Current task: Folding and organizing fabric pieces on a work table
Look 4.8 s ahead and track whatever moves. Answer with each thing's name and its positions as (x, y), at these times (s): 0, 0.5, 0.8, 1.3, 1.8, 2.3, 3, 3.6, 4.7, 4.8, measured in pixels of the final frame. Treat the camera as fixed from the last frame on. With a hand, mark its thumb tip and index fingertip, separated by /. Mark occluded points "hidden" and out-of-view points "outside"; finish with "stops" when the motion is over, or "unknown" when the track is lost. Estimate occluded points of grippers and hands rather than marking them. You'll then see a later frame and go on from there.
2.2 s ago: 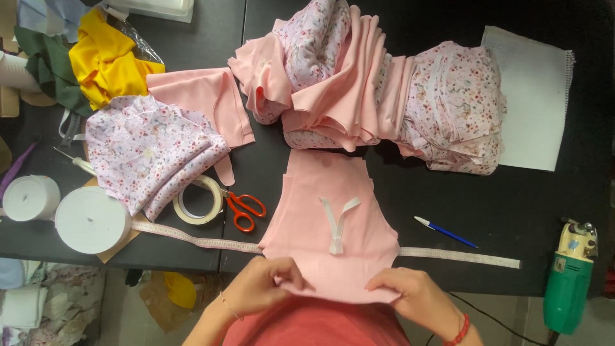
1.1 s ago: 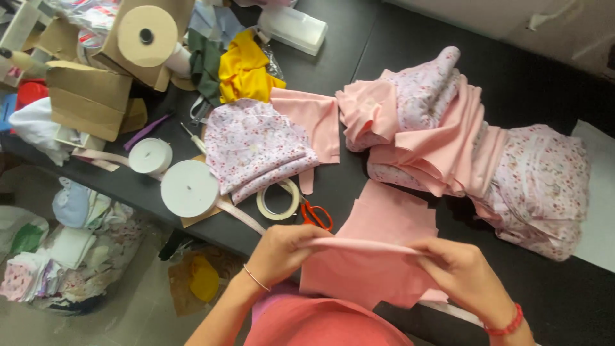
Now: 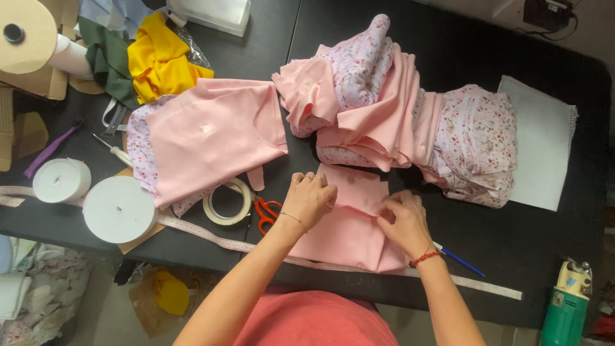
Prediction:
folded pink fabric piece: (351, 221) (364, 227) (356, 216) (306, 246) (215, 135) (215, 135) (215, 135) (215, 135) hidden hidden
folded pink fabric piece: hidden hidden hidden (332, 208) (332, 208) (362, 222) (373, 220) (261, 191) (216, 136) (216, 136)
pink fabric piece: (307, 93) (307, 93) (307, 93) (307, 93) (307, 93) (307, 93) (307, 93) (307, 93) (323, 192) (331, 197)
left hand: (328, 211)/(328, 203) (338, 215)/(339, 211) (369, 241)/(371, 234) (278, 229)/(270, 223) (224, 197)/(238, 190) (335, 227)/(335, 219) (356, 248)/(358, 236) (219, 171)/(223, 162) (295, 135)/(312, 132) (301, 158)/(312, 159)
right hand: (378, 221)/(380, 213) (411, 227)/(403, 221) (399, 203)/(396, 195) (366, 230)/(338, 216) (309, 175)/(301, 170) (376, 222)/(379, 187) (374, 266)/(388, 226) (312, 171)/(297, 161) (357, 181)/(351, 157) (374, 192)/(365, 178)

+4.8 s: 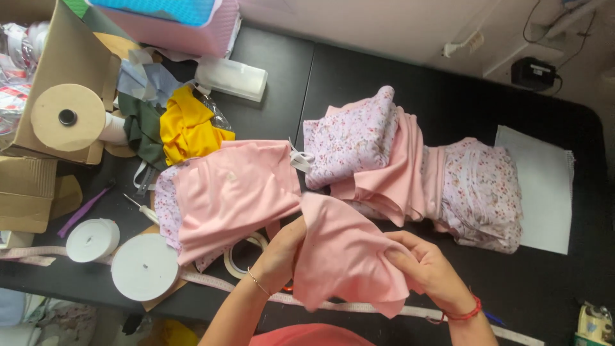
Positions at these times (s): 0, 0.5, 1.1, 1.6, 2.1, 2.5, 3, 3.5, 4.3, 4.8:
pink fabric piece: (346, 255) (353, 268) (356, 296) (357, 294) (396, 295) (358, 292) (363, 290) (359, 255) (237, 175) (237, 190)
white ribbon strips: (300, 159) (300, 159) (300, 159) (300, 159) (300, 159) (305, 166) (377, 291) hidden hidden hidden
left hand: (320, 227)/(329, 225) (309, 277)/(328, 282) outside outside outside (299, 176)/(302, 156) (353, 306)/(369, 295) (353, 300)/(377, 282) (183, 220)/(193, 217) (202, 220)/(204, 213)
right hand: (388, 255)/(378, 241) (397, 298)/(394, 287) outside outside outside outside outside (386, 294)/(389, 272) (290, 187)/(269, 187) (279, 213)/(249, 187)

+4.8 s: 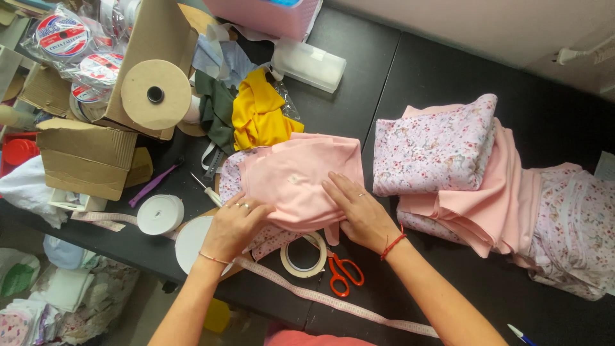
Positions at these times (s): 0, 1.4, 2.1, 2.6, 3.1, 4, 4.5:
pink fabric piece: (298, 183) (280, 194) (229, 166) (276, 188) (276, 188) hidden hidden
folded floral fabric pieces: (232, 176) hidden (260, 190) hidden hidden hidden hidden
small bunch of pink fabric cutouts: (348, 159) (348, 159) (319, 176) (372, 195) (383, 262) (274, 189) (274, 189)
left hand: (270, 214)/(272, 208) (326, 225)/(319, 189) (240, 194)/(227, 178) (326, 234)/(313, 193) (392, 281)/(413, 270) (281, 207)/(247, 173) (432, 192)/(456, 142)
right hand: (344, 216)/(319, 187) (419, 304)/(406, 282) (331, 157)/(354, 153) (383, 230)/(398, 217) (411, 319)/(414, 272) (451, 312)/(434, 302) (473, 284)/(461, 271)

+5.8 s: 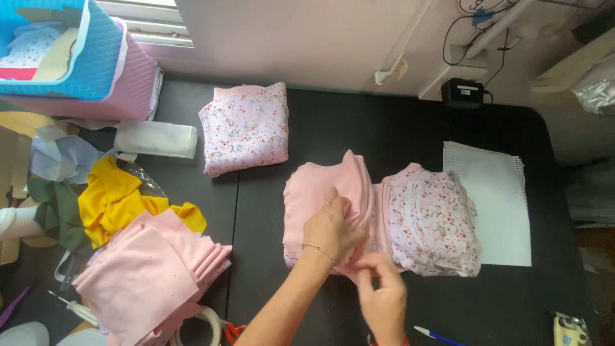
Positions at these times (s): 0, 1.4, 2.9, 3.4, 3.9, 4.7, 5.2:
stack of pink fabric pieces: (329, 207) (158, 310) outside outside stops
folded floral and pink fabric bundle: (379, 216) (279, 111) (228, 182) stops
bunch of folded pink fabric pieces: hidden hidden hidden (362, 290) (308, 292) (313, 302) outside
left hand: (365, 228)/(345, 215) (217, 288)/(222, 261) (281, 336)/(285, 344) outside (300, 340)/(294, 338) (297, 278)/(293, 272) outside/(291, 344)
right hand: (360, 268)/(354, 268) (286, 154)/(293, 129) outside/(300, 341) (388, 325)/(377, 280) (331, 325)/(321, 299) (332, 305)/(328, 280) outside/(345, 343)

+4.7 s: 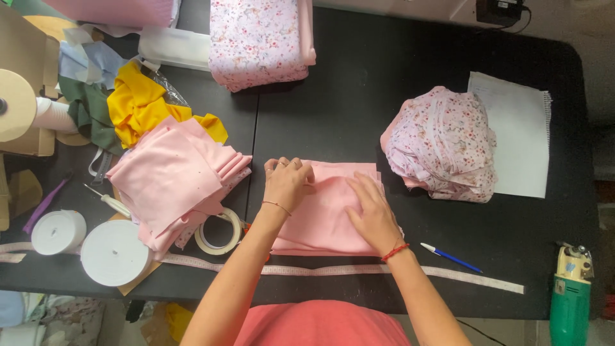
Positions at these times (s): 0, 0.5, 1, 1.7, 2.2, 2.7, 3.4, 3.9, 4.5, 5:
bunch of folded pink fabric pieces: (329, 207) (331, 239) (331, 211) (318, 203) (406, 163) (404, 185) (461, 203) (457, 199) (469, 211) (453, 207)
left hand: (313, 188)/(310, 181) (308, 230)/(310, 223) (305, 212)/(302, 213) (314, 214)/(312, 214) (299, 238)/(297, 236) (306, 225)/(298, 219) (334, 234)/(330, 231) (321, 235)/(321, 232) (296, 222)/(290, 216) (293, 225)/(290, 224)
right hand: (347, 208)/(345, 182) (364, 237)/(359, 231) (319, 221)/(306, 199) (323, 237)/(320, 215) (404, 201)/(401, 211) (418, 187)/(419, 175) (504, 209)/(489, 220) (500, 206)/(483, 217) (510, 220)/(498, 207) (491, 217)/(480, 199)

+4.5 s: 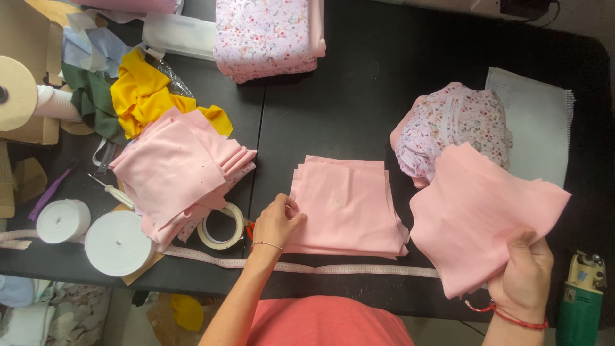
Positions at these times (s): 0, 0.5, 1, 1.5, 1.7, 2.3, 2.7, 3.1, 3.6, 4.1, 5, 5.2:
bunch of folded pink fabric pieces: (480, 213) (464, 209) (448, 205) (468, 208) (468, 207) (339, 208) (360, 147) outside (358, 77) stops
folded pink fabric piece: hidden hidden hidden hidden hidden hidden hidden (342, 207) (336, 203) (340, 238) (393, 185) (447, 175)
left hand: (299, 217)/(293, 211) (296, 220)/(293, 219) (322, 188)/(311, 172) (314, 272)/(335, 273) (324, 249)/(339, 246) (301, 237)/(293, 239) (300, 195)/(299, 187) (300, 256)/(303, 241) (315, 207)/(316, 194) (307, 222)/(315, 225) (297, 211)/(290, 202) (308, 204)/(298, 194)
right hand: (525, 226)/(512, 212) (505, 222)/(493, 203) (483, 215)/(483, 199) (511, 219)/(503, 204) (509, 219)/(501, 200) (317, 245)/(305, 218) (372, 166)/(372, 150) (405, 31)/outside (344, 192)/(350, 178) (366, 249)/(360, 248) (412, 191)/(405, 169) (491, 182)/(462, 154)

